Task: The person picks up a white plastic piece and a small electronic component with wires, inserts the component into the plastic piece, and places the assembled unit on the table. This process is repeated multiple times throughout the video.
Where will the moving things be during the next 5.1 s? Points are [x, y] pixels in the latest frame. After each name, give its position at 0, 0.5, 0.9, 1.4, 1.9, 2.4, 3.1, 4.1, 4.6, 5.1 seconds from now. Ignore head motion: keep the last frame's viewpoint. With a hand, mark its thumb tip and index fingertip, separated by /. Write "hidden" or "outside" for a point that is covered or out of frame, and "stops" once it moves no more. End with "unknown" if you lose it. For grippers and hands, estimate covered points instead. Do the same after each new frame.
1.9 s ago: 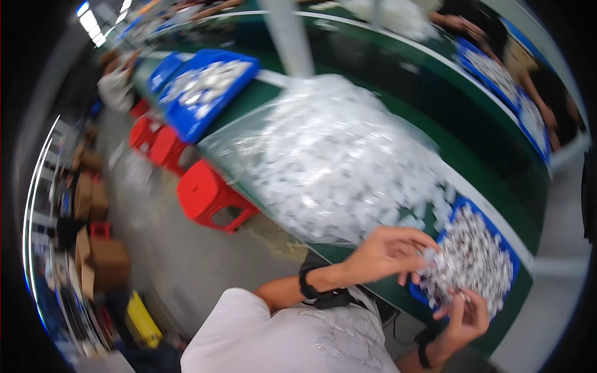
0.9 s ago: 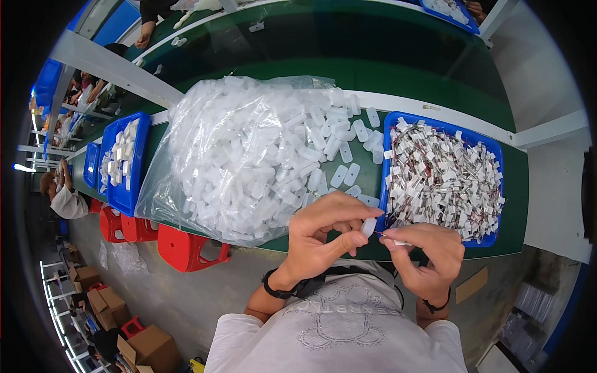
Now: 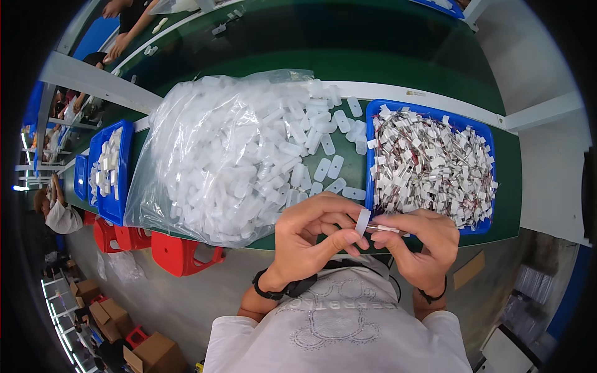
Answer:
translucent white plastic piece: [363, 222] [366, 222] [359, 225] [357, 228] [339, 146] hidden hidden hidden hidden hidden
small wired component with white connector: [384, 228] [382, 229] [379, 230] [378, 233] [358, 145] hidden hidden hidden hidden hidden
translucent white plastic piece: [354, 193] [354, 193] [354, 193] [354, 193] [354, 193] [355, 191] [356, 189] [381, 211] [382, 211] [368, 206]
small wired component with white connector: hidden hidden hidden hidden hidden hidden hidden [427, 194] [410, 205] [405, 211]
left hand: [356, 231]/[358, 210] [363, 230]/[359, 212] [361, 230]/[357, 216] [361, 233]/[357, 219] [344, 158]/[336, 139] [346, 207]/[356, 189] [356, 196]/[357, 179] [406, 227]/[402, 218] [393, 223]/[383, 215] [377, 230]/[379, 224]
right hand: [376, 232]/[383, 221] [381, 227]/[385, 223] [383, 224]/[384, 224] [378, 230]/[382, 229] [411, 227]/[433, 191] [448, 207]/[455, 199] [419, 196]/[427, 190] [429, 194]/[433, 186] [411, 208]/[415, 200] [409, 218]/[409, 213]

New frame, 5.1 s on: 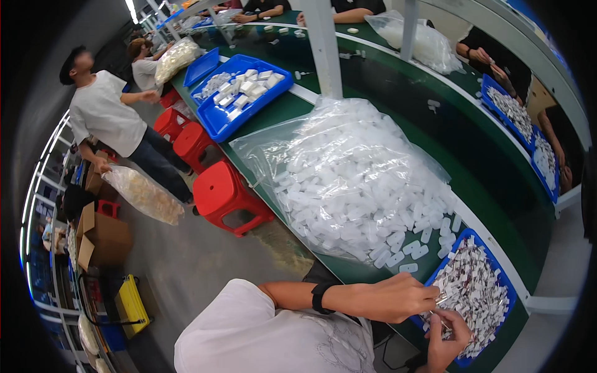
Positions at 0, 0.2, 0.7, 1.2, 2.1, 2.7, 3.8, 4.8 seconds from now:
translucent white plastic piece: [426, 287] [425, 283] [423, 273] [429, 283] [434, 284] [435, 284] [437, 303] [435, 294]
small wired component with white connector: [438, 308] [433, 308] [445, 317] [430, 309] [427, 304] [427, 303] [431, 314] [421, 305]
left hand: [414, 308]/[420, 305] [409, 301]/[420, 300] [424, 270]/[429, 276] [423, 286]/[432, 272] [430, 282]/[437, 272] [426, 284]/[441, 273] [426, 305]/[436, 293] [423, 297]/[433, 285]
right hand: [437, 314]/[440, 311] [437, 314]/[440, 310] [451, 315]/[455, 310] [438, 311]/[449, 308] [435, 305]/[448, 301] [437, 305]/[446, 303] [430, 310]/[438, 308] [432, 306]/[440, 304]

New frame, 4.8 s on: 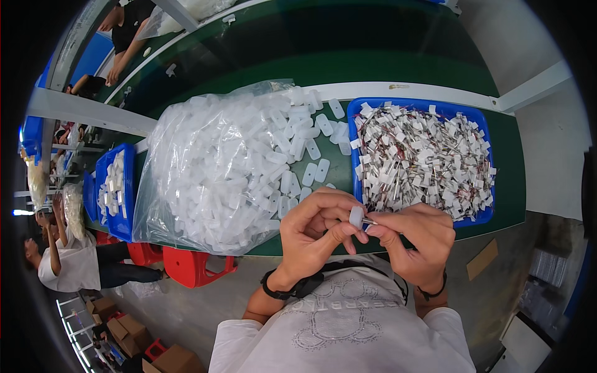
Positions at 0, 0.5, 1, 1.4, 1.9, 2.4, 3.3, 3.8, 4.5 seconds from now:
translucent white plastic piece: [356, 217] [357, 217] [353, 218] [355, 214] [362, 221] [356, 222] [231, 47] stops
small wired component with white connector: [370, 223] [371, 228] [366, 231] [370, 222] [371, 226] [367, 226] [231, 44] stops
left hand: [353, 225]/[353, 203] [355, 223]/[353, 204] [349, 220]/[353, 205] [349, 219]/[351, 202] [353, 224]/[353, 209] [352, 227]/[346, 213] [310, 138]/[293, 118] [325, 177]/[319, 163] [327, 191]/[321, 178]
right hand: [371, 225]/[378, 219] [372, 228]/[375, 219] [371, 240]/[363, 223] [373, 227]/[371, 214] [377, 227]/[374, 220] [373, 225]/[369, 221] [409, 219]/[412, 194] [421, 185]/[425, 177] [410, 207]/[415, 203]

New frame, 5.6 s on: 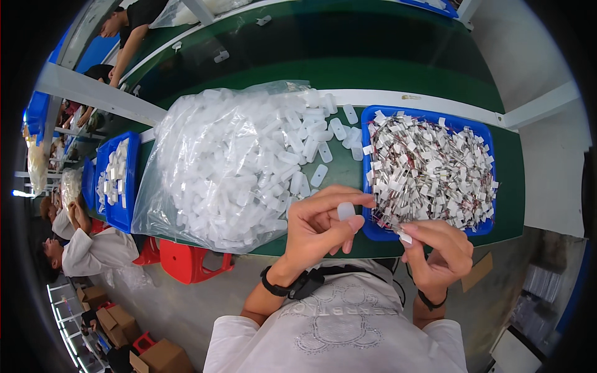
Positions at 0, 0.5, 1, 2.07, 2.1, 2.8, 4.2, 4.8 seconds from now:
translucent white plastic piece: [346, 212] [357, 208] [356, 209] [369, 214] [369, 215] [383, 217] [353, 230] [375, 223]
small wired component with white connector: [404, 236] [398, 231] [384, 233] [386, 230] [387, 230] [394, 227] [376, 243] [384, 238]
left hand: [358, 219]/[367, 200] [350, 203]/[361, 191] [348, 203]/[359, 194] [366, 224]/[372, 201] [366, 225]/[371, 201] [379, 236]/[379, 199] [361, 234]/[363, 219] [373, 232]/[371, 223]
right hand: [407, 236]/[408, 224] [406, 229]/[404, 219] [394, 230]/[392, 224] [393, 228]/[393, 218] [392, 228]/[392, 218] [392, 232]/[392, 216] [390, 242]/[382, 230] [395, 239]/[388, 227]

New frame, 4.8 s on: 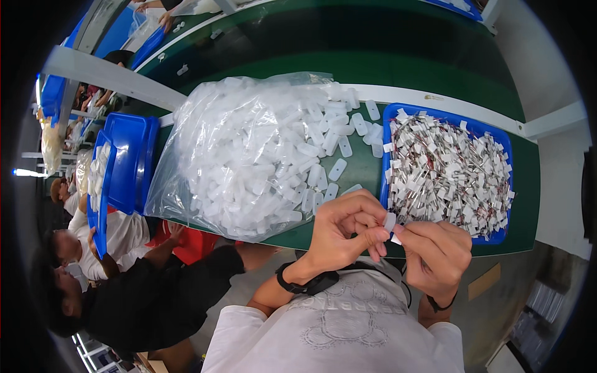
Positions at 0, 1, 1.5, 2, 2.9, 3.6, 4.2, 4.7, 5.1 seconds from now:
translucent white plastic piece: [389, 222] [290, 72] stops
small wired component with white connector: [396, 238] [284, 70] stops
translucent white plastic piece: hidden hidden [368, 190] [343, 212] [355, 200] [384, 211] [387, 216] [396, 224] [389, 230]
small wired component with white connector: hidden hidden hidden hidden hidden [437, 209] [395, 226] [398, 228] [409, 231]
left hand: [386, 231]/[385, 222] [338, 174]/[333, 166] [365, 204]/[363, 178] [378, 209]/[373, 183] [372, 210]/[375, 184] [373, 215]/[385, 187] [371, 221]/[384, 192] [383, 234]/[393, 204] [389, 239]/[385, 215]
right hand: [407, 240]/[401, 228] [434, 213]/[440, 206] [419, 217]/[417, 213] [420, 214]/[411, 210] [427, 200]/[421, 189] [435, 212]/[439, 203] [403, 233]/[407, 225] [401, 235]/[404, 226] [398, 234]/[408, 223]

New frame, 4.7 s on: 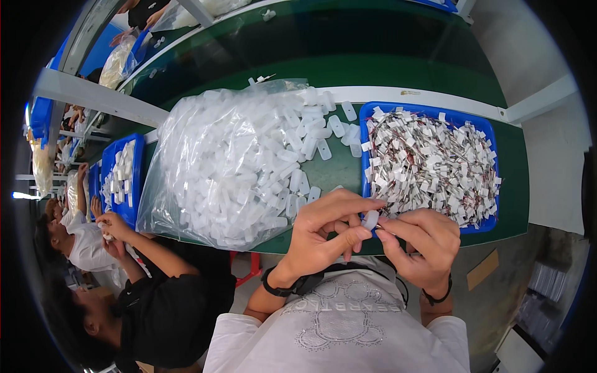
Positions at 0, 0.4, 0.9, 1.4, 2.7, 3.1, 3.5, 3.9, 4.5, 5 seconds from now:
translucent white plastic piece: [370, 220] [377, 225] [362, 216] [362, 217] [369, 217] [284, 75] stops
small wired component with white connector: [382, 225] [398, 226] [376, 225] [372, 225] [378, 221] [296, 82] [296, 82] [296, 82] [296, 82] hidden
translucent white plastic piece: hidden hidden hidden hidden hidden hidden hidden [351, 191] [335, 193] [368, 197]
left hand: [366, 232]/[374, 202] [374, 237]/[366, 213] [360, 224]/[363, 202] [362, 226]/[363, 205] [368, 226]/[367, 214] [332, 122]/[311, 94] [347, 150]/[348, 141] [345, 189]/[349, 180] [349, 197]/[345, 184] [375, 206]/[375, 186]
right hand: [385, 231]/[386, 223] [382, 231]/[391, 220] [379, 226]/[386, 217] [394, 229]/[387, 219] [394, 223]/[387, 217] [428, 212]/[443, 185] [425, 208]/[431, 195] [422, 196]/[424, 194] [410, 201]/[420, 200] [421, 198]/[424, 194]

